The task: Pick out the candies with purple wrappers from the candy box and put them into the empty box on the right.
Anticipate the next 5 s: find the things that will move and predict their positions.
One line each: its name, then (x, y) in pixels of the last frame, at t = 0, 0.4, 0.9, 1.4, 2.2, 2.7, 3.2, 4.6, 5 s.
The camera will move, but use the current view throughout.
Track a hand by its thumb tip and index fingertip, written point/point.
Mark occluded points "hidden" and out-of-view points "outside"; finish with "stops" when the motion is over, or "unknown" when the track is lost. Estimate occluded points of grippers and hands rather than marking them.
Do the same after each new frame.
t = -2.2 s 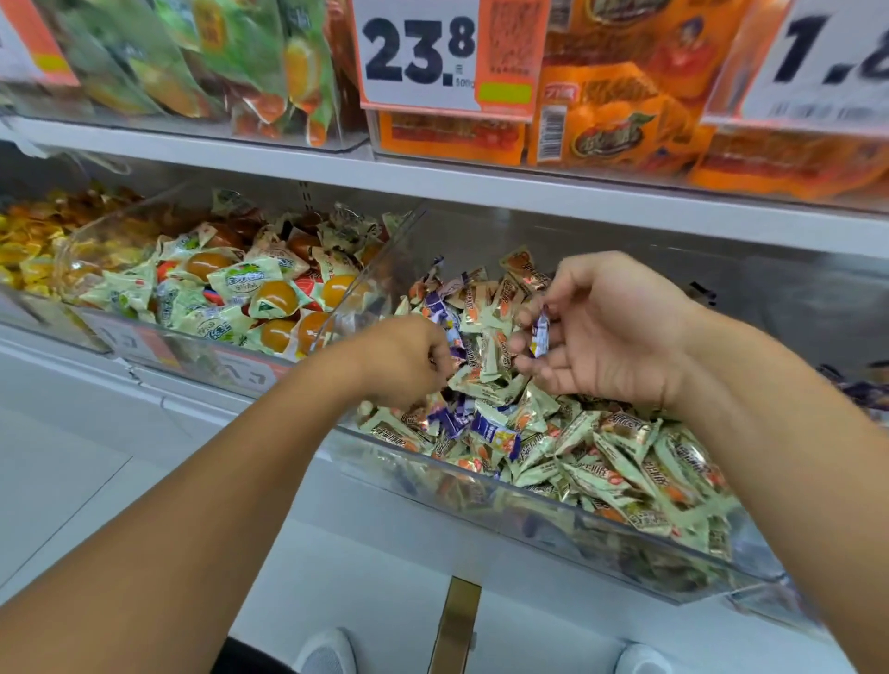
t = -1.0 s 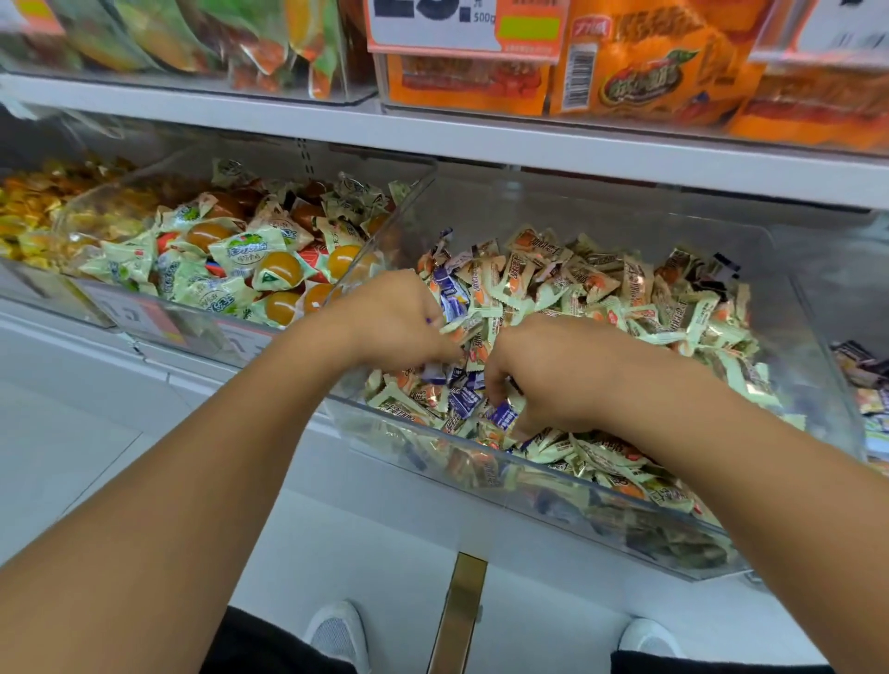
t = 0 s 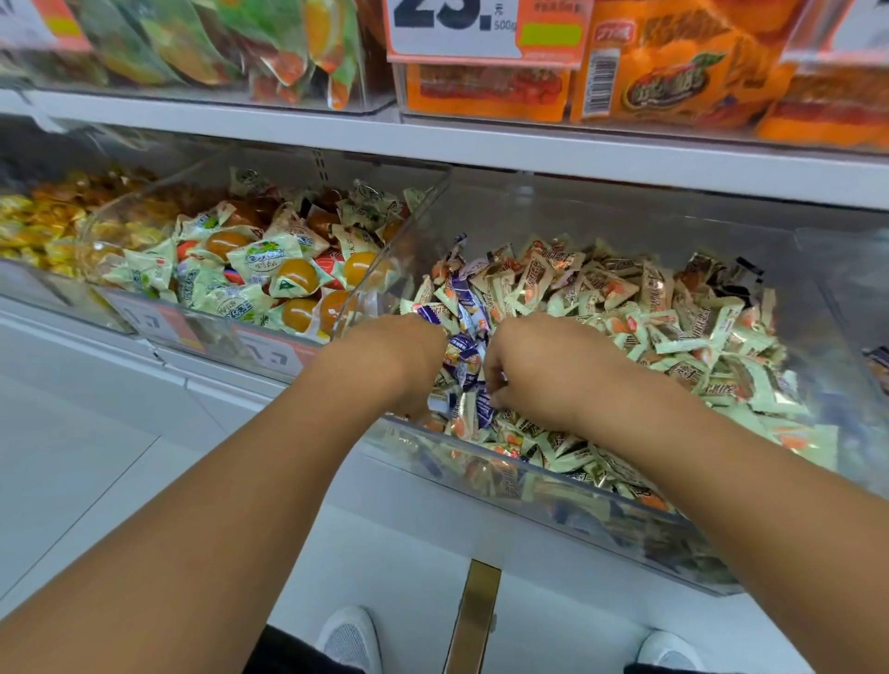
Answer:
bunch of purple-wrapped candies: (512, 352) (476, 363) (525, 322) (466, 333) outside hidden hidden hidden hidden
bunch of purple-wrapped candies: hidden hidden (411, 298) (449, 331) outside hidden hidden hidden hidden
bunch of purple-wrapped candies: hidden hidden hidden hidden hidden hidden hidden (504, 386) (519, 316)
bunch of purple-wrapped candies: hidden hidden hidden hidden hidden hidden hidden (459, 347) (458, 324)
left hand: (426, 413)/(416, 383) (432, 354)/(431, 352) (493, 367)/(437, 354) (458, 379)/(425, 356) outside outside (449, 337)/(452, 304) (465, 362)/(464, 331) (454, 329)/(444, 346)
right hand: (496, 385)/(500, 377) (499, 368)/(495, 346) (501, 302)/(510, 318) (475, 345)/(484, 342) outside outside (517, 339)/(462, 284) (470, 362)/(508, 370) (488, 290)/(499, 304)

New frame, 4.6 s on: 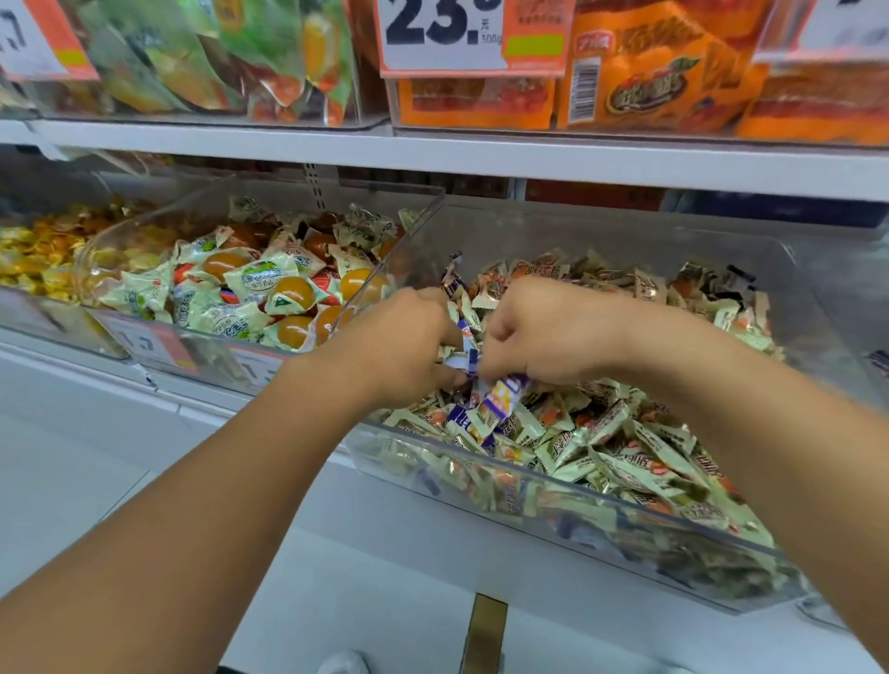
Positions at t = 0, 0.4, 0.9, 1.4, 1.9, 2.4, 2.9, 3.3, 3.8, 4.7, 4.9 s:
bunch of purple-wrapped candies: (503, 396) (516, 324) hidden hidden hidden (473, 351) (495, 330) (465, 367) (506, 319) outside hidden
bunch of purple-wrapped candies: (457, 360) (455, 336) (455, 393) (434, 354) (441, 337) (454, 365) (449, 342) (445, 353) (441, 381) outside hidden
left hand: (463, 375)/(461, 345) (451, 341)/(441, 359) (488, 430)/(464, 411) (462, 389)/(419, 373) (444, 354)/(432, 343) (471, 381)/(455, 363) (462, 356)/(462, 348) (458, 371)/(445, 359) (451, 408)/(421, 394) outside outside
right hand: (468, 372)/(507, 379) (484, 300)/(495, 314) (462, 405)/(496, 393) (450, 405)/(479, 387) (473, 367)/(474, 369) (472, 362)/(513, 358) (449, 280)/(474, 324) (469, 373)/(481, 354) (480, 335)/(521, 341) outside outside

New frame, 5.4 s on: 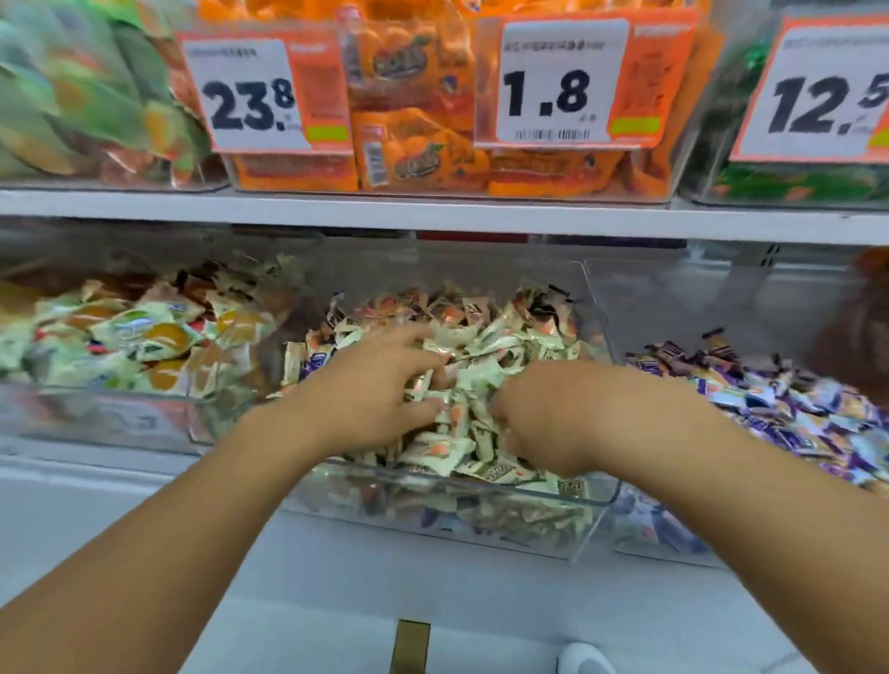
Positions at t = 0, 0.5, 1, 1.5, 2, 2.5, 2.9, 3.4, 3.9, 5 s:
handful of green-wrapped candies: (458, 382) (385, 349) (445, 354) (330, 344) (409, 384) (346, 347) (295, 344) hidden hidden hidden
green-wrapped candy: hidden hidden hidden hidden hidden hidden hidden (389, 380) (369, 319) hidden
bunch of purple-wrapped candies: hidden hidden hidden hidden hidden hidden hidden (480, 397) (495, 357) hidden
left hand: (445, 408)/(436, 401) (362, 374)/(366, 322) (415, 384)/(420, 349) (317, 336)/(325, 291) (446, 411)/(442, 371) (348, 369)/(340, 336) (450, 379)/(470, 332) (402, 393)/(423, 352) (385, 331)/(388, 324) (449, 361)/(453, 372)
right hand: (514, 426)/(520, 435) (425, 314)/(445, 331) (468, 270)/(485, 298) (353, 357)/(355, 305) (481, 455)/(503, 408) (382, 357)/(369, 333) (449, 401)/(474, 396) (476, 405)/(496, 393) (483, 338)/(483, 353) (481, 393)/(505, 381)

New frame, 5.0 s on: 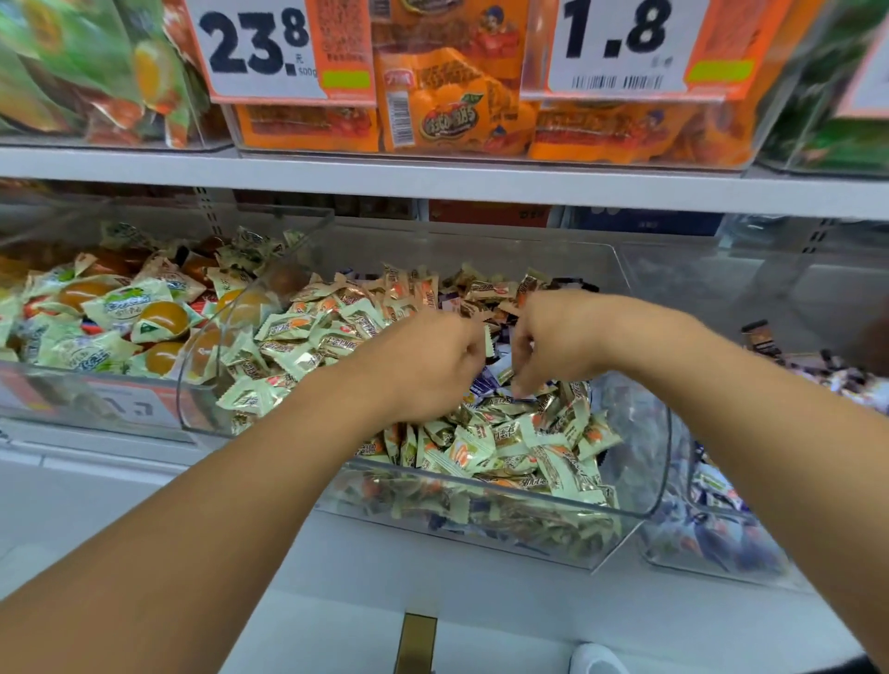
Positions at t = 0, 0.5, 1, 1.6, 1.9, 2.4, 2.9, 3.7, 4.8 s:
bunch of purple-wrapped candies: hidden (572, 335) (605, 329) (662, 318) (884, 364) hidden hidden hidden hidden
bunch of purple-wrapped candies: hidden hidden (492, 339) (572, 316) (812, 342) hidden hidden hidden hidden
bunch of purple-wrapped candies: hidden hidden hidden hidden hidden hidden (506, 354) (497, 359) (509, 375)
left hand: (473, 350)/(476, 363) (483, 397)/(460, 383) (503, 350)/(510, 335) (599, 342)/(577, 341) (846, 374)/(805, 351) (558, 392)/(547, 324) (520, 394)/(479, 358) (515, 375)/(500, 362) (510, 381)/(502, 370)
right hand: (507, 387)/(532, 373) (513, 298)/(540, 325) (554, 354)/(563, 349) (644, 335)/(627, 320) (833, 343)/(831, 350) (678, 319)/(642, 322) (543, 306)/(536, 327) (565, 402)/(602, 368) (554, 341)/(578, 331)

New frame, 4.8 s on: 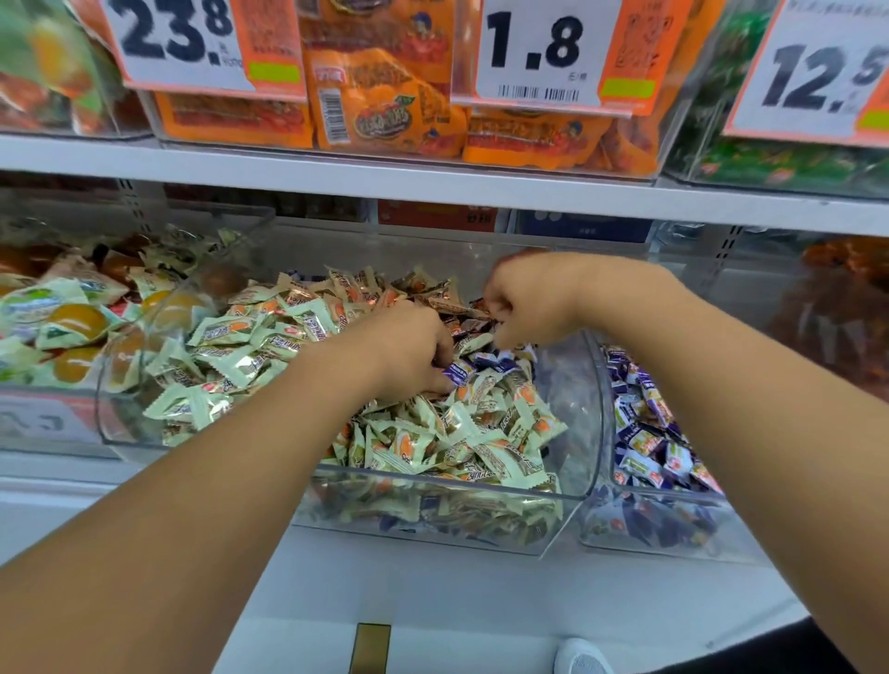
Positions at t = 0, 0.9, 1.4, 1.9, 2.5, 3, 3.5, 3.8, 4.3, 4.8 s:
bunch of purple-wrapped candies: (454, 374) (523, 317) (704, 354) hidden hidden hidden hidden hidden hidden hidden
bunch of purple-wrapped candies: hidden (588, 317) (767, 359) (641, 365) hidden hidden hidden hidden hidden hidden
bunch of purple-wrapped candies: hidden hidden hidden hidden hidden (447, 383) (447, 383) (447, 383) (434, 356) (416, 360)
bunch of purple-wrapped candies: hidden hidden hidden hidden hidden hidden hidden hidden (472, 359) (448, 361)
left hand: (455, 379)/(447, 369) (511, 290)/(493, 320) (702, 350)/(698, 337) (660, 324)/(665, 340) (449, 376)/(456, 357) (427, 389)/(424, 381) (476, 409)/(433, 389) (456, 413)/(429, 375) (433, 384)/(427, 363) (418, 354)/(415, 356)
right hand: (495, 339)/(517, 329) (572, 326)/(589, 343) (757, 332)/(753, 344) (677, 405)/(637, 374) (491, 344)/(494, 342) (501, 405)/(489, 406) (459, 329)/(466, 345) (453, 337)/(459, 366) (442, 320)/(440, 339) (436, 347)/(436, 348)

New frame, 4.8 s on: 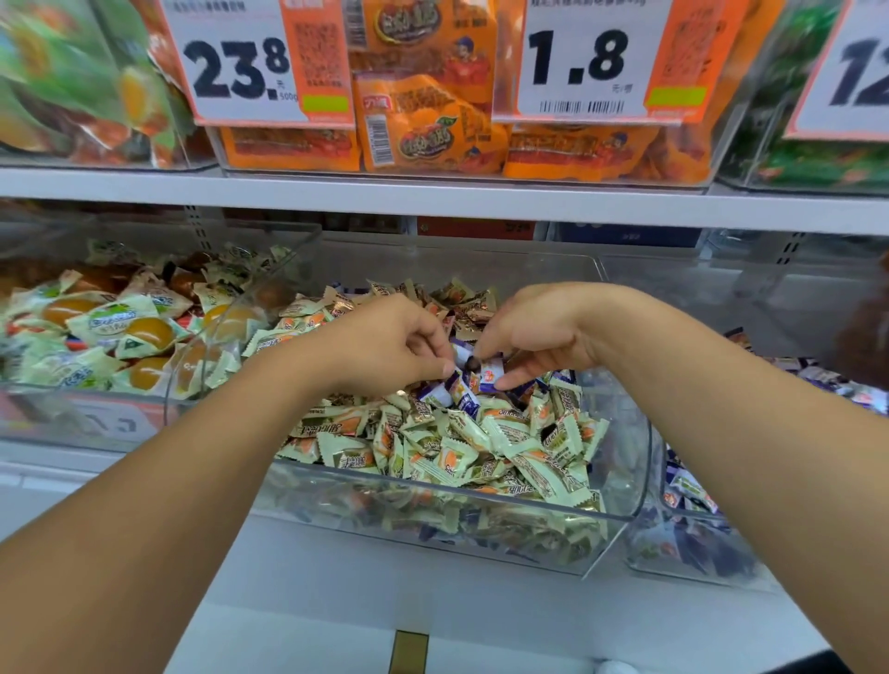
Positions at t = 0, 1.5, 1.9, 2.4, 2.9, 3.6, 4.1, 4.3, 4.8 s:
bunch of purple-wrapped candies: (456, 372) (439, 339) (412, 309) (436, 345) hidden hidden (554, 318) (718, 315) (790, 395)
bunch of purple-wrapped candies: (488, 372) (496, 332) (508, 308) hidden hidden (490, 352) (579, 345) (815, 374) (843, 372)
left hand: (457, 366)/(454, 368) (449, 333)/(425, 355) (411, 300)/(423, 314) (445, 346)/(459, 353) (465, 400)/(458, 390) (477, 404)/(463, 392) (564, 320)/(541, 342) (757, 325)/(706, 337) (805, 375)/(806, 334)
right hand: (475, 359)/(475, 359) (472, 314)/(473, 337) (477, 281)/(484, 307) (506, 448)/(506, 431) (462, 355)/(479, 356) (499, 337)/(514, 340) (578, 333)/(610, 348) (765, 362)/(776, 381) (837, 309)/(804, 339)

